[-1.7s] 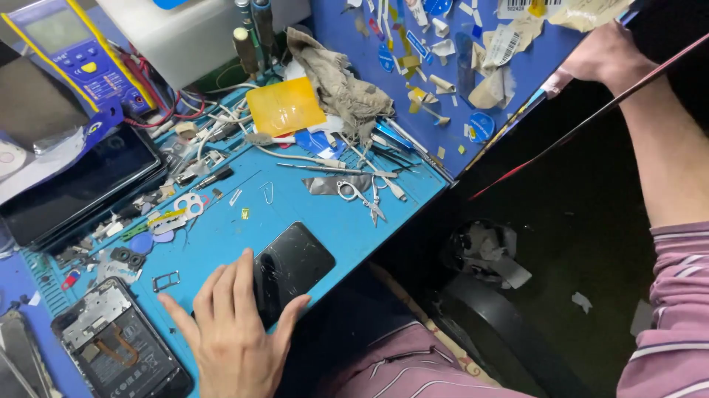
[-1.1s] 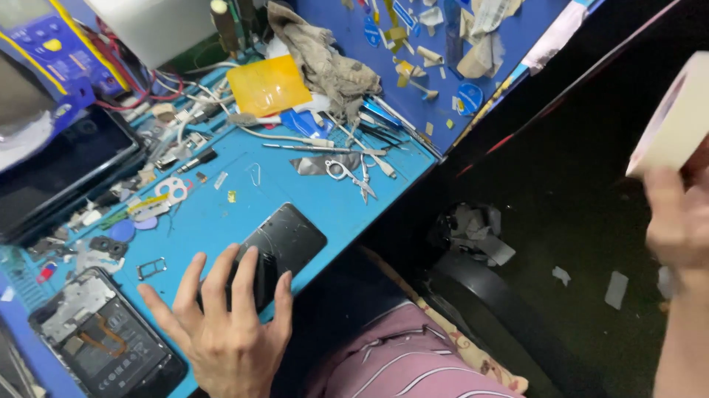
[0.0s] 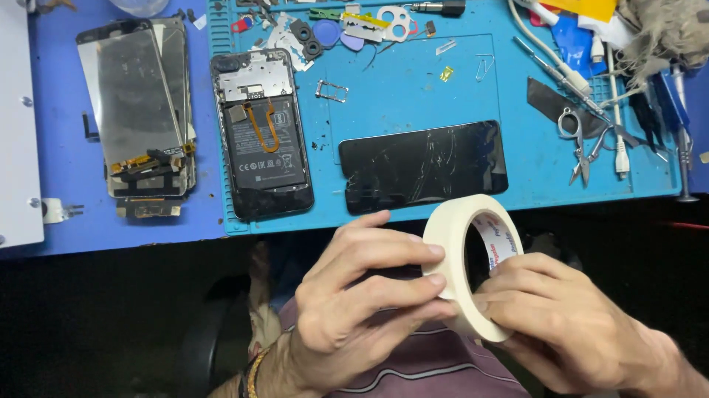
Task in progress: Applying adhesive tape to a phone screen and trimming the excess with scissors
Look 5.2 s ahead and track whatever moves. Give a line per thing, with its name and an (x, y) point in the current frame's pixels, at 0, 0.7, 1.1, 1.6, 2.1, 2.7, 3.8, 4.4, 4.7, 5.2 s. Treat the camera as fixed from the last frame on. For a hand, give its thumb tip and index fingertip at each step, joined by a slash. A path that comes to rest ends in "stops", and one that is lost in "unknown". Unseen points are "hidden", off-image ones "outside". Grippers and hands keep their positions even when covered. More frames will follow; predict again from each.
roll of cream masking tape: (474, 266) (516, 158) (567, 144) (555, 142) (550, 141) (547, 140) (546, 141) (536, 139) (533, 140) hidden
left hand: (451, 305)/(441, 279) (328, 162)/(314, 176) (330, 155)/(316, 173) (331, 139)/(319, 173) (314, 149)/(323, 172) (326, 146)/(325, 173) (305, 158)/(323, 174) (306, 157)/(332, 177) (315, 149)/(335, 179) (321, 140)/(332, 117)
right hand: (495, 335)/(476, 313) (514, 212)/(453, 157) (562, 193)/(502, 153) (535, 185)/(489, 149) (530, 182)/(489, 149) (528, 180)/(487, 143) (529, 180)/(488, 143) (518, 171)/(478, 139) (514, 172)/(478, 137) (496, 169)/(476, 137)

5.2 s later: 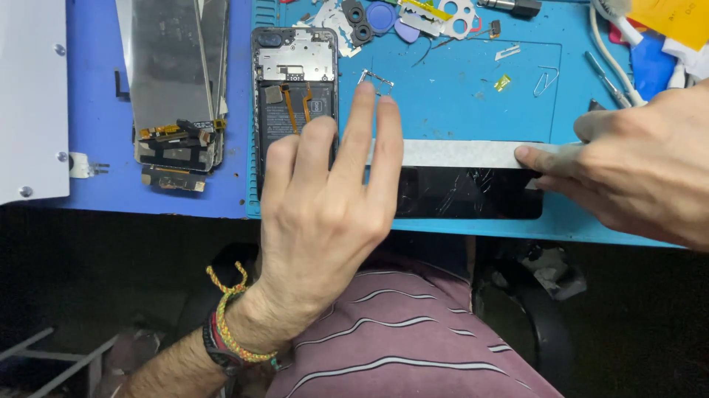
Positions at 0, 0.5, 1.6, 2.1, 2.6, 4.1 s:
left hand: (367, 134)/(382, 109) (474, 261)/(415, 137) (554, 270)/(517, 136) (570, 273)/(542, 142) (568, 270)/(552, 140) (547, 144)/(554, 146)
right hand: (540, 184)/(524, 145) (541, 188)/(528, 146) (544, 182)/(530, 149) (573, 182)/(575, 126) (587, 159)/(647, 161) (592, 143)/(632, 168)

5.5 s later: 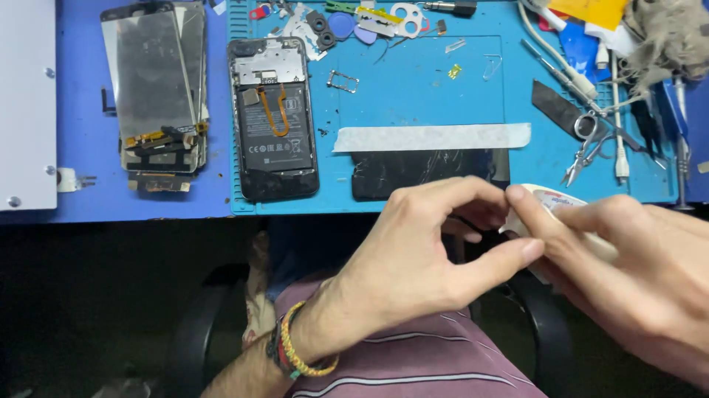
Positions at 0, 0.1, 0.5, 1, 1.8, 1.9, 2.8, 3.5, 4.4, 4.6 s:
roll of cream masking tape: (559, 221) (560, 224) (537, 210) (563, 198) (583, 156) (584, 161) (571, 164) (568, 166) stops
left hand: (536, 247)/(513, 223) (517, 260)/(507, 226) (465, 219)/(444, 237) (347, 187)/(340, 209) (333, 156)/(325, 180) (336, 156)/(325, 182) (336, 153)/(322, 176) stops
right hand: (542, 259)/(520, 190) (537, 267)/(504, 201) (501, 242)/(468, 192) (552, 282)/(497, 222) (564, 193)/(515, 159) (563, 195)/(516, 158) (551, 195)/(509, 164) (548, 195)/(507, 165) stops

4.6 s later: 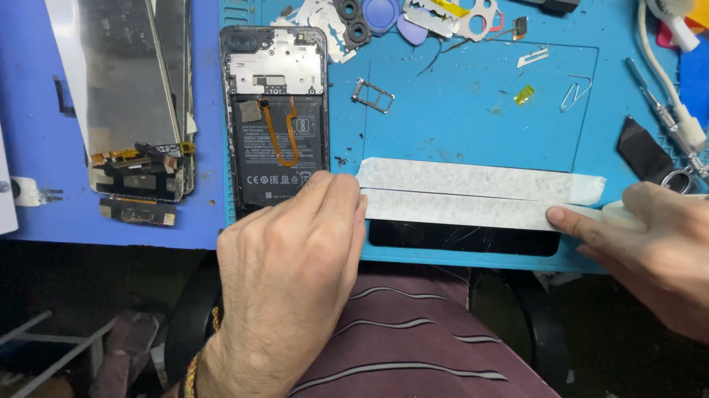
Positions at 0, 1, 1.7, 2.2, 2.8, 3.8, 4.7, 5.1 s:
left hand: (357, 193)/(339, 226) (327, 201)/(353, 225) (353, 199)/(324, 228) (426, 293)/(405, 202) (520, 331)/(514, 200) (513, 353)/(500, 215) (551, 337)/(563, 215) (580, 336)/(570, 204)
right hand: (594, 245)/(554, 195) (610, 223)/(563, 199) (596, 221)/(589, 217) (561, 231)/(605, 220) (572, 239)/(591, 227) (576, 239)/(590, 227) (586, 262)/(573, 210) (599, 215)/(663, 245)

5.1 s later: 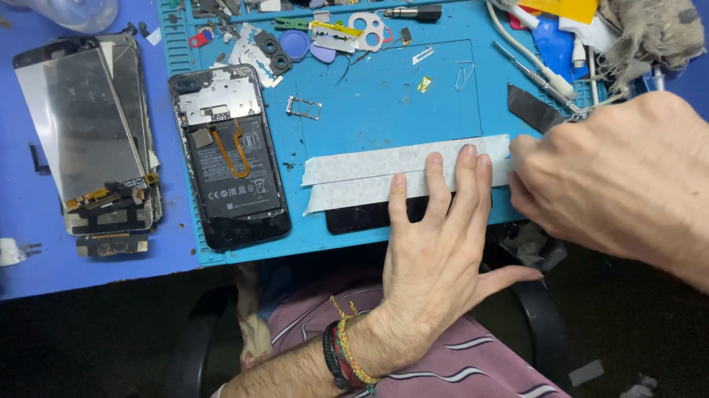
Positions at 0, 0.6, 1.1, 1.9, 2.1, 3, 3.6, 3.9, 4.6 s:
roll of cream masking tape: hidden hidden hidden (628, 217) (615, 251) (499, 286) (568, 228) (576, 192) (567, 178)
left hand: (534, 276)/(482, 158) (528, 271)/(489, 159) (476, 168)/(493, 158) (482, 166)/(486, 181) (477, 173)/(490, 175) (419, 300)/(420, 309) (303, 269)/(285, 298) (323, 237)/(315, 262) (321, 224)/(306, 257)
right hand: (513, 165)/(568, 176) (523, 161)/(551, 177) (519, 163)/(560, 187) (533, 226)/(540, 231) (559, 277)/(536, 246) (469, 322)/(432, 284) (559, 316)/(494, 255) (542, 246)/(489, 202) (532, 229)/(478, 192)

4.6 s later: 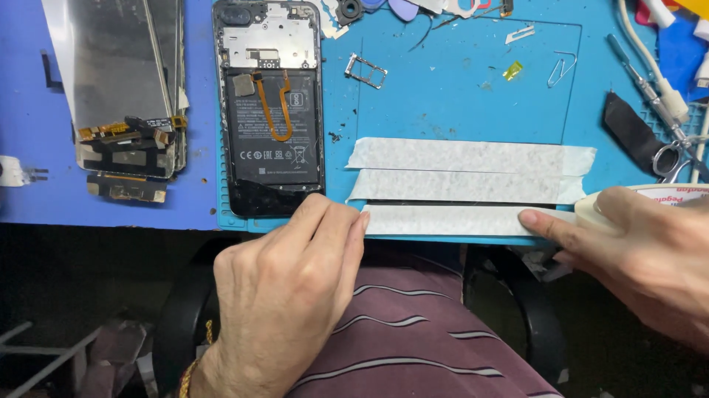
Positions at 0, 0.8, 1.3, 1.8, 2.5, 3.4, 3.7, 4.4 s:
roll of cream masking tape: (642, 210) (641, 207) (641, 207) (644, 209) (641, 202) (626, 195) (621, 192) outside
left hand: (362, 209)/(338, 243) (361, 205)/(338, 243) (360, 204)/(339, 243) (359, 201)/(339, 240) (327, 223)/(347, 247) (432, 290)/(422, 229) (416, 269)/(393, 202) (442, 288)/(431, 210)
right hand: (580, 255)/(531, 202) (569, 252)/(527, 198) (565, 249)/(525, 196) (595, 254)/(532, 199) (597, 242)/(529, 189) (574, 236)/(520, 184) (578, 239)/(525, 187) (567, 237)/(529, 206)

